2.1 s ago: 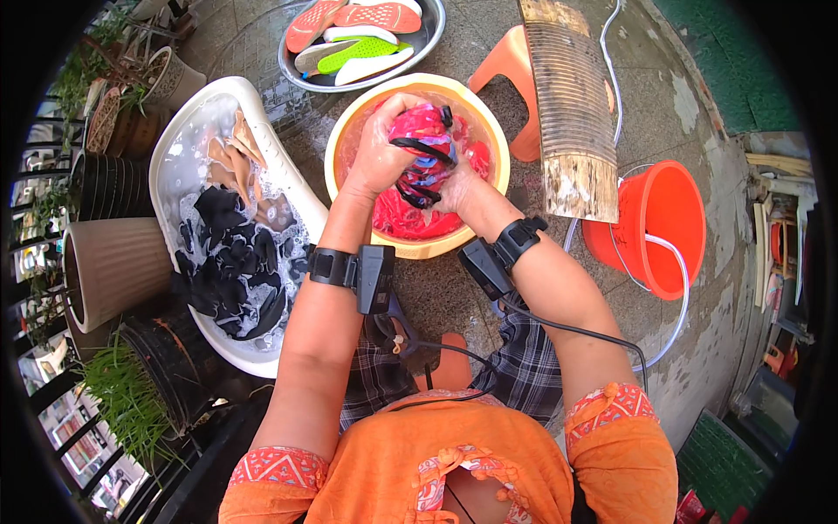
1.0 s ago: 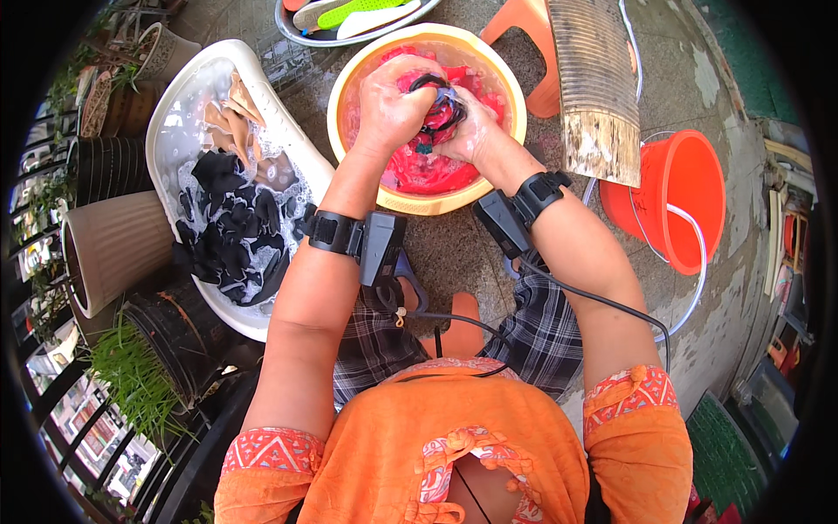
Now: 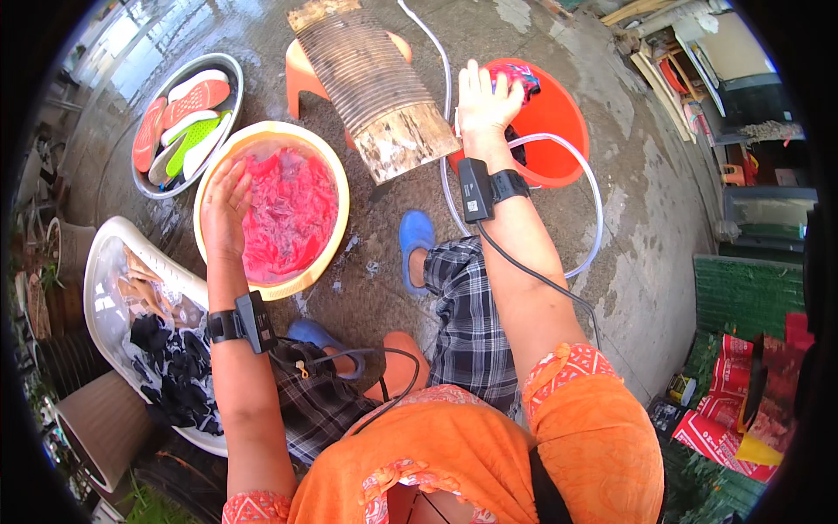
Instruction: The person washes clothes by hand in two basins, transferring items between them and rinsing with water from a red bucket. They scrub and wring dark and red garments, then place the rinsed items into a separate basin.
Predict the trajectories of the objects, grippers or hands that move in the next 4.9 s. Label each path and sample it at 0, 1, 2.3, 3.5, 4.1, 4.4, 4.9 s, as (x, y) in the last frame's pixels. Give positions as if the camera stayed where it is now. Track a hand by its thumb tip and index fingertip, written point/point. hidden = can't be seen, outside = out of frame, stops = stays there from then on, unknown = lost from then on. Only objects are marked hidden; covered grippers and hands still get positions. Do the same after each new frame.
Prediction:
small red garment: hidden (278, 224) (249, 245) (291, 181) (271, 190) (251, 220) (263, 183)
left hand: (223, 175)/(230, 161) (166, 229)/(167, 216) (181, 238)/(180, 233) (216, 226)/(214, 221) (232, 202)/(244, 203) (234, 196)/(260, 181) (213, 205)/(216, 201)
right hand: (519, 80)/(495, 65) (290, 227)/(295, 208) (293, 212)/(289, 210) (280, 208)/(284, 202) (279, 185)/(282, 174) (237, 233)/(240, 217) (292, 146)/(302, 140)

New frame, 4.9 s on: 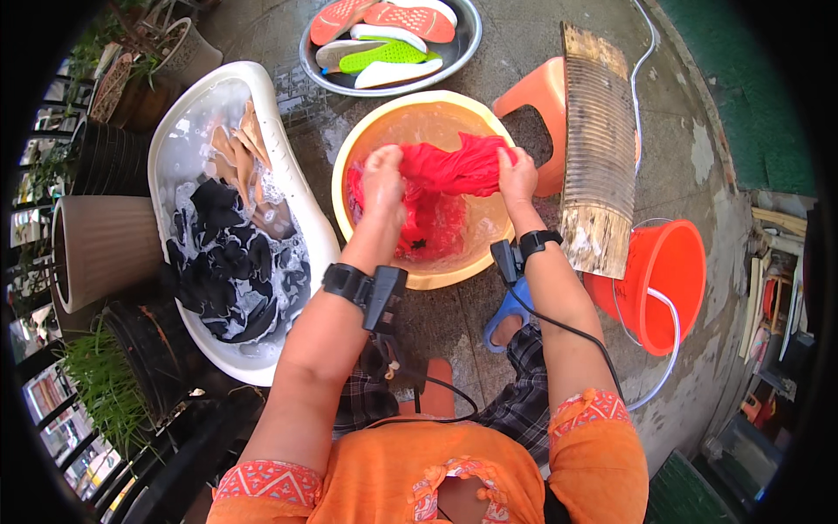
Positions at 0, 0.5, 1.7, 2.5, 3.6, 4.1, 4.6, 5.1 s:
small red garment: (452, 165) (437, 191) (436, 167) (451, 162) (500, 173) (475, 180) (468, 184) (459, 188)
left hand: (395, 148)/(398, 146) (393, 157)/(395, 150) (394, 153)/(398, 145) (384, 145)/(390, 136) (433, 157)/(455, 156) (434, 150)/(474, 156) (483, 214)/(460, 164) (434, 162)/(461, 161)
right hand: (497, 151)/(506, 152) (464, 195)/(464, 193) (461, 203)/(458, 200) (478, 147)/(485, 146) (568, 172)/(565, 148) (522, 137)/(489, 132) (490, 146)/(479, 129) (504, 149)/(480, 130)

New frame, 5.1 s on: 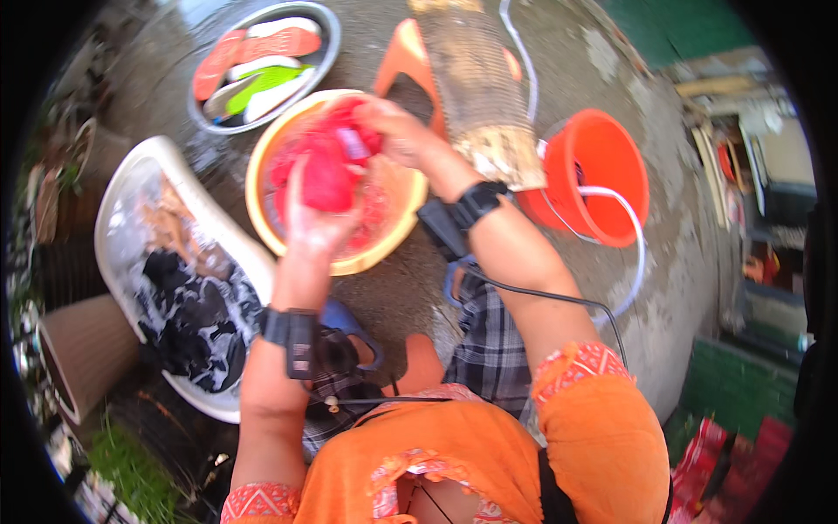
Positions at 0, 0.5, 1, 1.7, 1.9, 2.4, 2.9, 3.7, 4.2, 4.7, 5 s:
small red garment: (333, 164) (344, 193) (453, 108) hidden hidden hidden hidden hidden hidden hidden hidden
large red garment with white lining: (291, 177) (291, 177) (291, 177) (291, 177) (314, 184) (334, 190) (304, 184) (341, 186) (335, 195) (337, 162) (345, 160)
left hand: (305, 153)/(330, 142) (356, 183)/(356, 179) (350, 147)/(385, 129) (214, 168)/(224, 155) (201, 178)/(209, 164) (205, 172)/(212, 160) (204, 166)/(211, 157) (253, 171)/(261, 166) (285, 175)/(290, 177) (317, 170)/(303, 168) (314, 183)/(305, 190)
right hand: (350, 114)/(331, 109) (329, 160)/(333, 148) (498, 94)/(492, 90) (373, 185)/(367, 165) (306, 229)/(288, 208) (364, 215)/(368, 205) (352, 102)/(343, 94) (327, 227)/(317, 207) (368, 174)/(384, 157) (357, 125)/(340, 125) (373, 115)/(348, 115)

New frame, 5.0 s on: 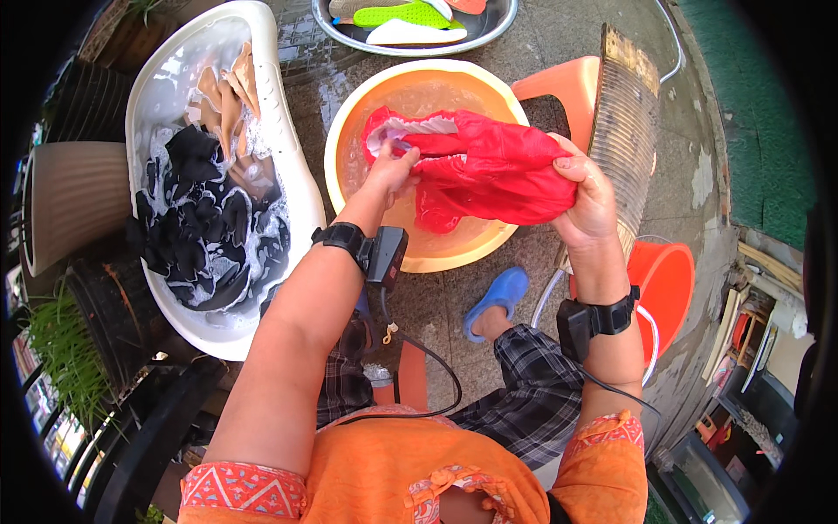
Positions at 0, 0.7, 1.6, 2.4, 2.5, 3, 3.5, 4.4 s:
large red garment with white lining: (482, 165) (435, 171) (626, 197) (424, 170) (421, 172) (443, 196) (679, 198) (499, 217)
left hand: (412, 151)/(395, 150) (399, 199)/(398, 167) unknown
right hand: (561, 157)/(533, 132) (453, 186)/(481, 144) unknown

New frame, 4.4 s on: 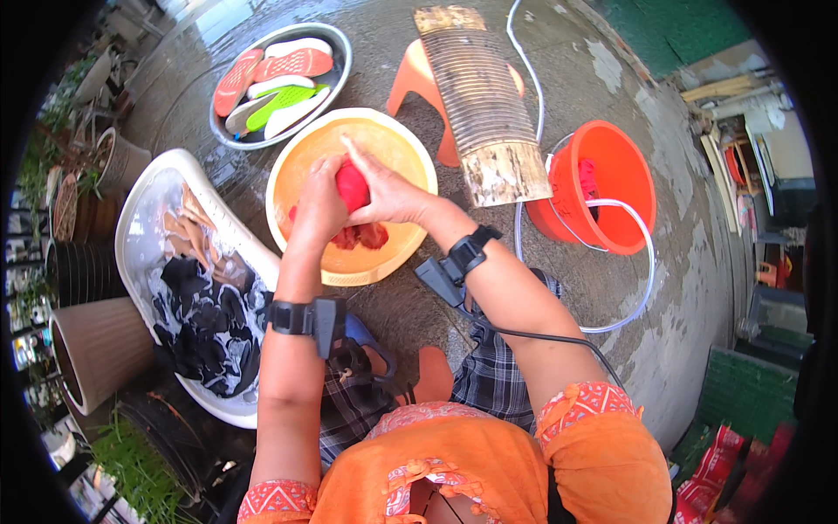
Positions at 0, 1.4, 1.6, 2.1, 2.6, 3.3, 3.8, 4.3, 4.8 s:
large red garment with white lining: (351, 194) (330, 166) (312, 172) (289, 173) (318, 186) (289, 170) (329, 194) (387, 205) (381, 215)
left hand: (344, 191)/(342, 156) (292, 152)/(308, 130) (281, 159)/(297, 140) (258, 161)/(284, 137) (283, 167)/(310, 151) (313, 173)/(306, 157) (305, 168)/(329, 157) (395, 197)/(409, 196) (398, 201)/(373, 185)
right hand: (344, 224)/(347, 133) (358, 194)/(381, 123) (361, 158)/(361, 145) (337, 166)/(319, 195) (337, 232)/(345, 139) (370, 171)/(361, 180) (384, 169)/(358, 197) (386, 147)/(377, 133) (369, 166)/(376, 138)

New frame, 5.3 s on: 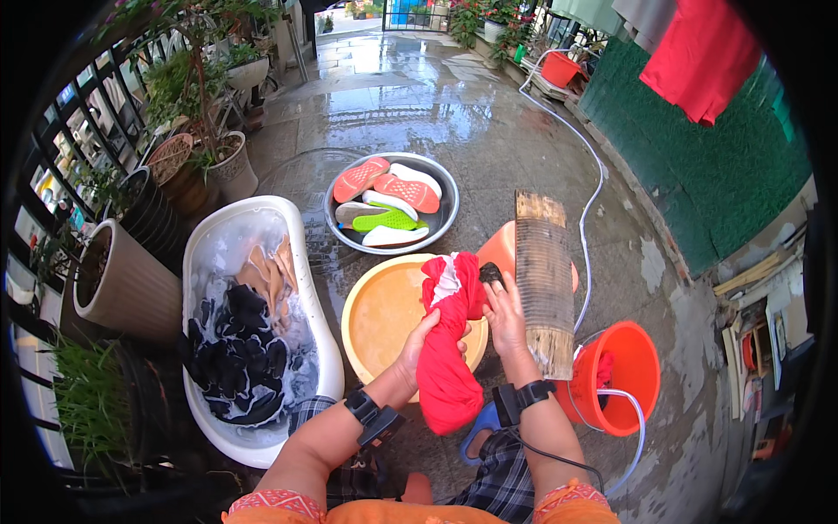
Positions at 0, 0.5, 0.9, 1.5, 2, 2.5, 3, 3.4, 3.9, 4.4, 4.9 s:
large red garment with white lining: (449, 341) (470, 369) (444, 371) (452, 354) (463, 368) (448, 368) (442, 361) (429, 336) (418, 311) (448, 319) (435, 321)
left hand: (438, 313)/(465, 324) (464, 341)/(489, 354) (469, 370)/(462, 352) (469, 347)/(448, 317) (455, 333)/(487, 347) (475, 378)/(472, 352) (461, 342)/(447, 306) (419, 297)/(430, 289) (363, 274)/(372, 280) (388, 275)/(413, 272) (435, 331)/(435, 297)
right hand: (497, 294)/(500, 276) (505, 293)/(476, 288) (440, 325)/(444, 323) (480, 295)/(485, 279) (517, 306)/(478, 284) (454, 326)/(453, 321) (454, 307)/(454, 296) (485, 303)/(473, 282) (450, 351)/(487, 293) (490, 354)/(512, 324) (475, 313)/(460, 311)

